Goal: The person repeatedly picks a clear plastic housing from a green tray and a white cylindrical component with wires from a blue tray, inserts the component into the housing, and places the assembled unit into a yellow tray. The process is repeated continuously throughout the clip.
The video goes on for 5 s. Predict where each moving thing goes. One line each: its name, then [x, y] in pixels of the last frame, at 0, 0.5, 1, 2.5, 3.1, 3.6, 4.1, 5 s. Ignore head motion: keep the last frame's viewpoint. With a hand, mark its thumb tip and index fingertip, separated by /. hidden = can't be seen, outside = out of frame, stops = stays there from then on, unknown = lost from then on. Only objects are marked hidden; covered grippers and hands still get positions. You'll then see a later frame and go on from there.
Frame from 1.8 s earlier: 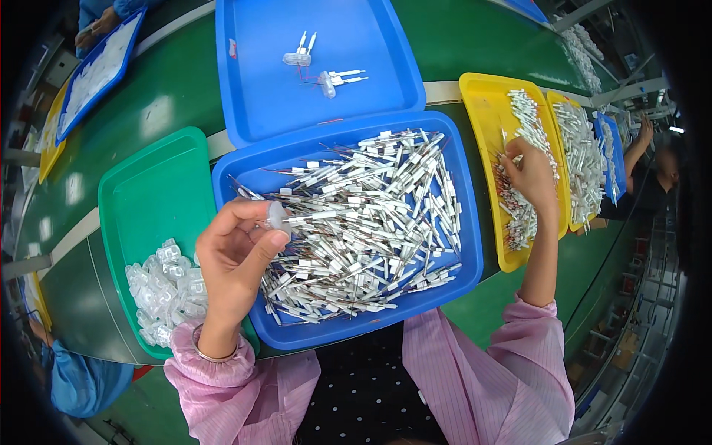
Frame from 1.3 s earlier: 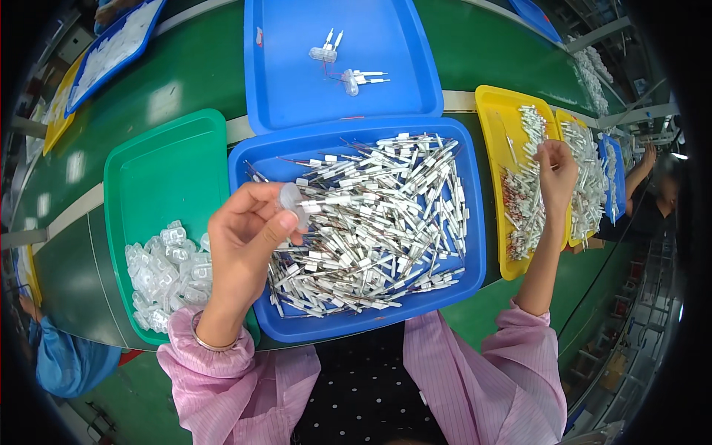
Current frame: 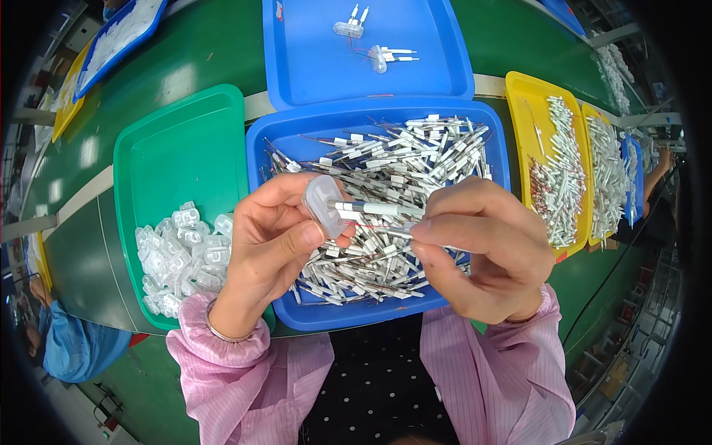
clear plastic housing: [324, 206] [323, 208] [326, 210] [429, 22] stops
clear plastic housing: hidden hidden hidden hidden [209, 215] [311, 201] [311, 215] [333, 248]
white wired cylindrical component: [378, 208] [379, 212] [384, 216] [452, 11] [432, 2] stops
white red-wired cylindrical component: [409, 230] [427, 232] [393, 240] [455, 17] [439, 6] stops
white wired cylindrical component: hidden hidden hidden hidden hidden [415, 198] [391, 215] [355, 249]
left hand: [318, 231]/[328, 177] [317, 232]/[327, 179] [319, 234]/[325, 181] [223, 234]/[232, 211] [222, 235]/[191, 174] [290, 206]/[313, 156] [307, 229]/[315, 171] [347, 268]/[333, 229]
right hand: [424, 246]/[423, 230] [425, 239]/[424, 219] [411, 252]/[409, 235] [441, 21]/[447, 26] [383, 171]/[379, 168] [402, 208]/[397, 185] [411, 226]/[401, 209] [367, 258]/[379, 250]

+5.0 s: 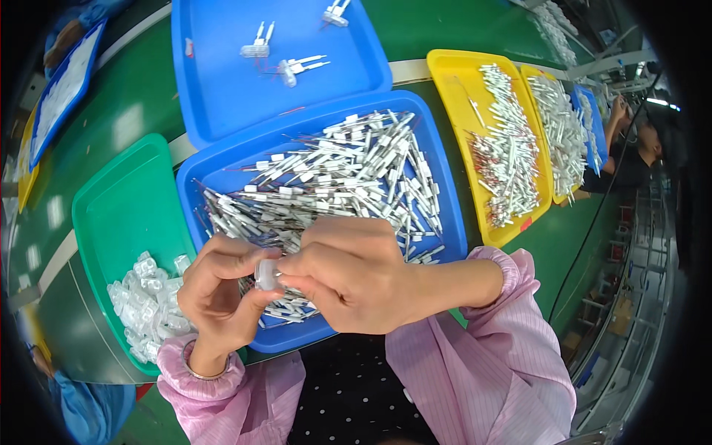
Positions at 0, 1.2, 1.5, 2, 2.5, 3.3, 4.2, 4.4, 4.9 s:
clear plastic housing: [266, 275] [246, 236] [248, 238] [249, 244] [254, 242] [300, 108] [340, 38] stops
clear plastic housing: hidden hidden hidden hidden hidden hidden [195, 201] [210, 198] [225, 233]
white wired cylindrical component: [281, 274] [285, 222] [296, 226] [302, 234] [308, 240] [333, 82] [340, 20] stops
white red-wired cylindrical component: hidden [353, 219] [351, 261] [340, 268] [318, 252] [340, 91] [348, 21] stops
white wired cylindrical component: hidden hidden hidden hidden hidden hidden hidden [293, 168] [318, 226]
left hand: [284, 290]/[261, 257] [242, 261]/[238, 205] [249, 263]/[234, 206] [253, 269]/[236, 213] [252, 269]/[249, 225] [171, 238]/[161, 206] [179, 219]/[179, 156] [191, 209]/[202, 162] [215, 250]/[206, 194]
right hand: [297, 279]/[303, 270] [340, 231]/[330, 216] [346, 262]/[331, 248] [339, 271]/[324, 250] [288, 259]/[296, 249] [317, 102]/[325, 104] [297, 193]/[293, 184] [298, 165]/[298, 166] [305, 229]/[301, 216]

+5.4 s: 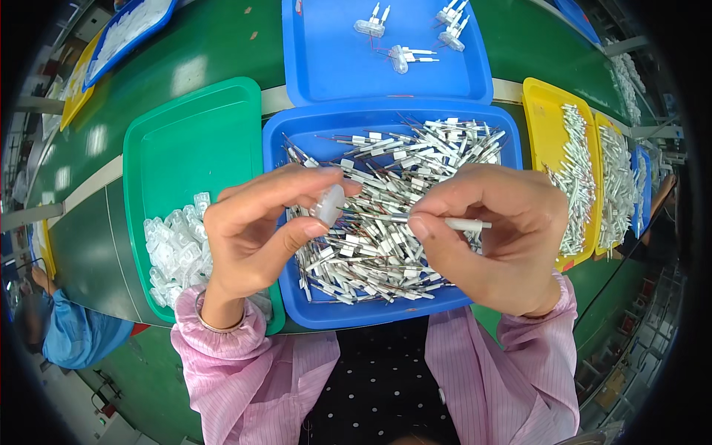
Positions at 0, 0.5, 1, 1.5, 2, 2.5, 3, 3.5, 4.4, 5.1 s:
clear plastic housing: [329, 206] [347, 220] [353, 238] [328, 206] [332, 191] [339, 202] [349, 212] [350, 207] [398, 33] [398, 33]
white wired cylindrical component: [445, 224] [391, 222] [385, 241] [382, 205] [368, 184] [385, 203] [403, 219] [403, 203] [409, 17] [409, 17]
white red-wired cylindrical component: hidden hidden hidden [555, 166] [542, 170] [436, 211] [419, 238] [413, 211] [410, 22] [410, 22]
left hand: [326, 232]/[331, 168] [347, 242]/[349, 193] [351, 262]/[346, 214] [329, 228]/[321, 180] [326, 203]/[340, 163] [333, 214]/[346, 169] [350, 233]/[357, 179] [349, 229]/[352, 188] [205, 196]/[190, 185] [261, 160]/[278, 119]
right hand: [427, 228]/[425, 217] [402, 224]/[400, 216] [395, 253]/[409, 246] [555, 169]/[555, 166] [528, 173]/[531, 163] [447, 227]/[445, 210] [413, 256]/[412, 236] [388, 223]/[395, 209] [439, 19]/[443, 19] [385, 161]/[380, 150]

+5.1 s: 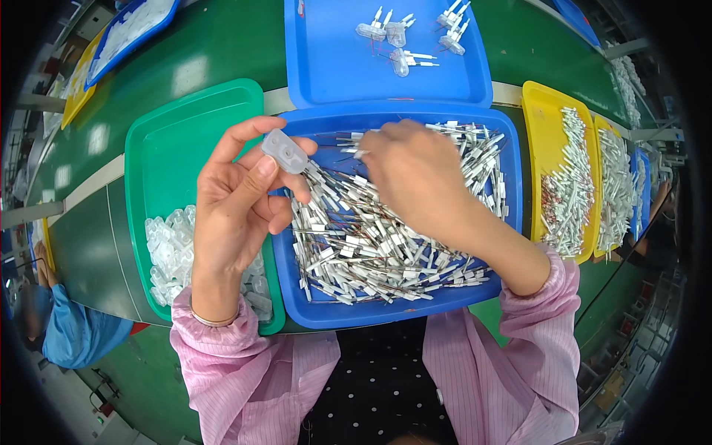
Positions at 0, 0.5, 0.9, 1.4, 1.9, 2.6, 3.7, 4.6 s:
clear plastic housing: [285, 151] [325, 186] [324, 202] [332, 206] [336, 209] [346, 219] [333, 207] [338, 200]
white wired cylindrical component: hidden [422, 197] [432, 208] [433, 218] [399, 210] [383, 222] [379, 214] [384, 202]
left hand: [264, 162]/[281, 122] [322, 206]/[332, 144] [316, 215]/[335, 158] [330, 225]/[344, 174] [338, 229]/[348, 172] [346, 243]/[345, 197] [339, 224]/[325, 180] [333, 223]/[338, 170]
right hand: [385, 164]/[380, 152] [423, 200]/[424, 186] [429, 216]/[430, 201] [431, 218]/[434, 213] [421, 212]/[420, 202] [391, 227]/[397, 223] [574, 153]/[575, 151] [439, 231]/[444, 212]

